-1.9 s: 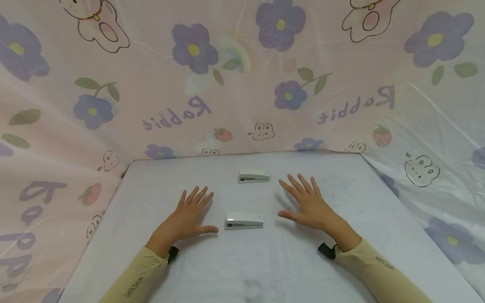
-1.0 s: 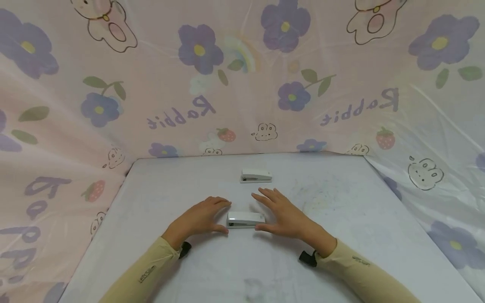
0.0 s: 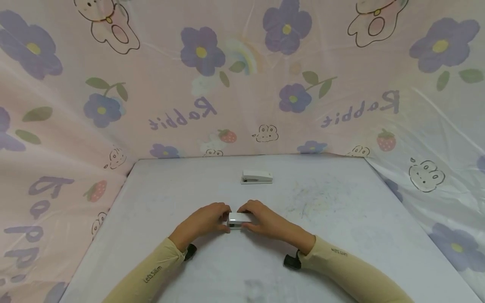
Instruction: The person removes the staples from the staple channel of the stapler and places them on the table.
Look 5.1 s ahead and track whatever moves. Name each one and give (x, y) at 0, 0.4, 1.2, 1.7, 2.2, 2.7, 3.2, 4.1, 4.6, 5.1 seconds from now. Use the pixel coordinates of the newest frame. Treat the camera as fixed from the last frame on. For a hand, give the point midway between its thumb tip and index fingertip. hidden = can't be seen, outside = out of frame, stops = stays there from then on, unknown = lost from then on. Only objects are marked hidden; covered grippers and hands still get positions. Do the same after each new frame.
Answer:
white stapler: (242, 220) (242, 219) (247, 221) (250, 222) stops
right hand: (242, 222) (239, 222) (247, 215) (263, 213) (270, 213) (276, 214) (286, 217) (273, 215) (255, 221) (250, 226)

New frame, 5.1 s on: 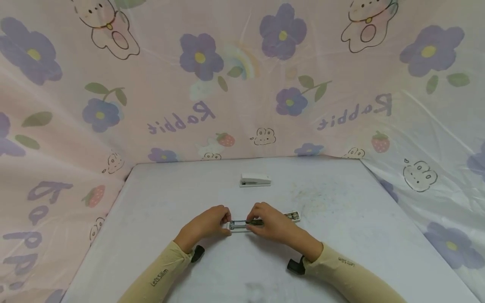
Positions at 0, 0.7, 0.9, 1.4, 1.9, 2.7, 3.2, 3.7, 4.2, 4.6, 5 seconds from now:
white stapler: (252, 224) (252, 224) (251, 224) (252, 224) (252, 224) (247, 223) (248, 223) (242, 225) (248, 224) stops
silver staple strip: (240, 223) (238, 223) (238, 223) (238, 223) (237, 223) (234, 222) (235, 224) (240, 228) (247, 238) (247, 242) (249, 242)
right hand: (249, 228) (245, 231) (244, 232) (245, 230) (244, 228) (239, 224) (240, 223) (246, 230) (251, 240) (253, 244) (256, 246)

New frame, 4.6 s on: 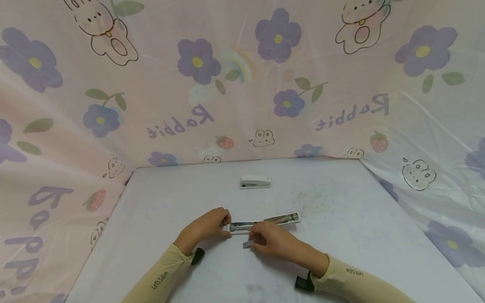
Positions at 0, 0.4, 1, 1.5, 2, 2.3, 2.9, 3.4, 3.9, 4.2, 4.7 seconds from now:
left hand: (230, 233) (231, 233) (230, 214) (234, 194) (242, 187) stops
right hand: (253, 246) (255, 247) (260, 215) (257, 181) (251, 178) (249, 179) (248, 180) (247, 179) (250, 176) (255, 173) (261, 171)

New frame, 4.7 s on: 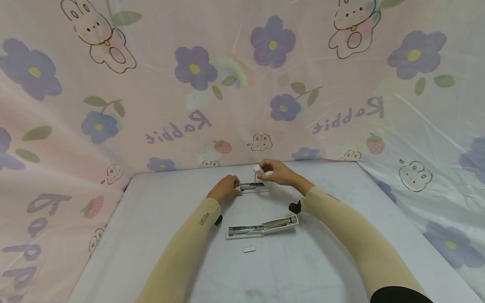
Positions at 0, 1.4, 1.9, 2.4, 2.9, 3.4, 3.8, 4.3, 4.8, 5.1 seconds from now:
right hand: (259, 174) (279, 173) (285, 177) (286, 179) (268, 175) (254, 184) (254, 189) (253, 189) (253, 187) (252, 185)

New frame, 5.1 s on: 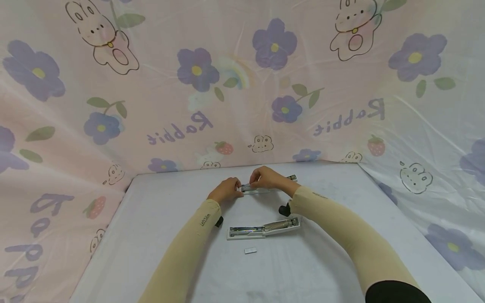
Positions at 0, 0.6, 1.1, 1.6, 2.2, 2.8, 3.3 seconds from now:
silver staple strip: (246, 186) (247, 186) (247, 185) (251, 183) (258, 187) (263, 196) (267, 200)
right hand: (253, 187) (252, 185) (252, 186) (257, 183) (263, 188) (270, 196) (274, 200)

